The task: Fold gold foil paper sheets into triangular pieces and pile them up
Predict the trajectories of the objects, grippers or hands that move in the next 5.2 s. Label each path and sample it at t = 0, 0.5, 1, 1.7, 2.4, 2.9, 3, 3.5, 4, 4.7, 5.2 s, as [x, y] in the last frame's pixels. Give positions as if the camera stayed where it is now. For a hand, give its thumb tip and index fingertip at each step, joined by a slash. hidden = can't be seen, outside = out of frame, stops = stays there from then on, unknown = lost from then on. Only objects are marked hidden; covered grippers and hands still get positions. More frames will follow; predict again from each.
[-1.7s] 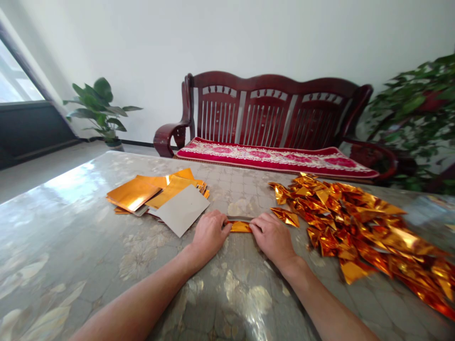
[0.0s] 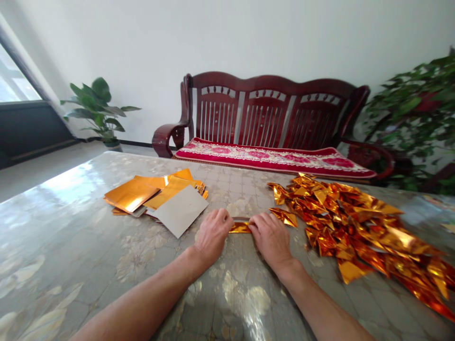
left hand: [230, 226]/[230, 228] [228, 237]/[234, 230] [235, 241]/[236, 244] [239, 234]/[236, 235] [233, 229]/[236, 230] [232, 228]/[233, 232] [231, 229]/[234, 232] [231, 227]/[233, 230] [231, 225]/[233, 228] [231, 228]/[233, 232] [226, 226]/[231, 231]
right hand: [251, 223]/[251, 226] [253, 227]/[249, 227] [250, 231]/[247, 231] [248, 230]/[248, 234] [246, 229]/[247, 232] [243, 229]/[246, 232] [244, 227]/[245, 231] [244, 224]/[247, 231] [245, 221]/[247, 230] [243, 227]/[242, 231] [240, 226]/[242, 231]

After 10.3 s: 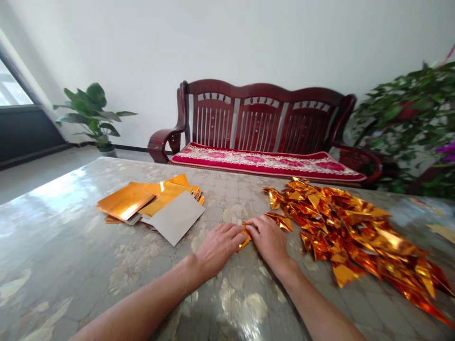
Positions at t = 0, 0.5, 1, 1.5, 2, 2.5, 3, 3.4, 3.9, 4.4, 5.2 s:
left hand: [242, 247]/[246, 241] [238, 244]/[244, 240] [239, 244]/[245, 240] [240, 244]/[246, 238] [239, 245]/[243, 235] [239, 246]/[240, 235] [239, 246]/[240, 234] [238, 246]/[241, 234] [239, 245]/[240, 234] [238, 244]/[240, 233] [229, 221]/[233, 218]

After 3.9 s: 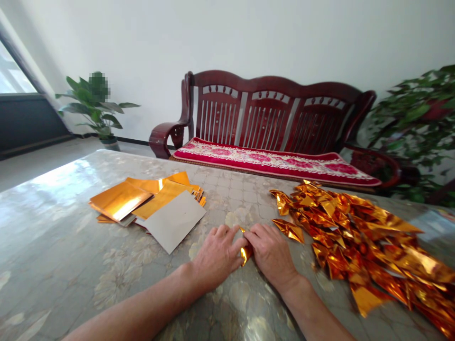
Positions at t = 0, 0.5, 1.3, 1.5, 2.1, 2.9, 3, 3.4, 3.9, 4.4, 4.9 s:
gold foil paper sheet with grey back: [245, 249] [244, 249] [240, 245] [240, 244] [240, 244] [239, 245] [239, 245] [237, 244] [245, 246] [241, 240] [238, 240]
left hand: [242, 255]/[245, 243] [242, 254]/[244, 242] [232, 227]/[236, 223] [235, 223]/[236, 226] [234, 222]/[233, 225] [233, 221]/[233, 222] [233, 220]/[233, 222] [234, 221]/[233, 223] [247, 251]/[244, 243] [238, 250]/[233, 251] [233, 251]/[241, 247]
right hand: [249, 236]/[247, 241] [250, 235]/[246, 238] [250, 234]/[245, 236] [250, 234]/[245, 235] [248, 235]/[245, 237] [245, 238]/[241, 236] [245, 238]/[241, 237] [245, 239]/[241, 238] [247, 242]/[240, 242] [248, 239]/[237, 243] [246, 238]/[234, 236]

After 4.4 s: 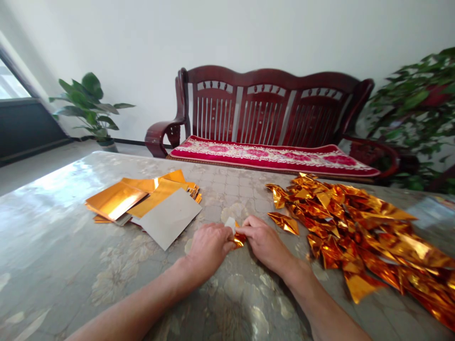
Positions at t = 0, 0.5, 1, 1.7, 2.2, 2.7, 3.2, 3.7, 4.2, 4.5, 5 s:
left hand: [233, 244]/[228, 245] [229, 245]/[236, 241] [225, 248]/[231, 245] [225, 251]/[238, 243] [227, 251]/[233, 248] [227, 250]/[234, 246] [227, 246]/[236, 242] [230, 248]/[233, 246] stops
right hand: [243, 233]/[233, 237] [241, 232]/[229, 230] [241, 232]/[228, 229] [239, 232]/[228, 229] [237, 232]/[228, 226] [238, 236]/[231, 228] [239, 231]/[233, 230] [236, 233]/[235, 238] [236, 233]/[233, 237] [236, 233]/[233, 238] [241, 227]/[232, 226]

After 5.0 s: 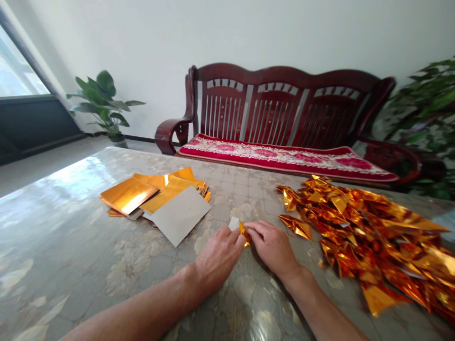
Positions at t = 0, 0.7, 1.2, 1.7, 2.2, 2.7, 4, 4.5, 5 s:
left hand: [236, 248]/[241, 247] [235, 251]/[244, 241] [234, 258]/[243, 245] [234, 263]/[238, 251] [235, 262]/[239, 250] [235, 259]/[240, 251] [238, 255]/[241, 251] [237, 254]/[241, 253] [235, 248]/[240, 244]

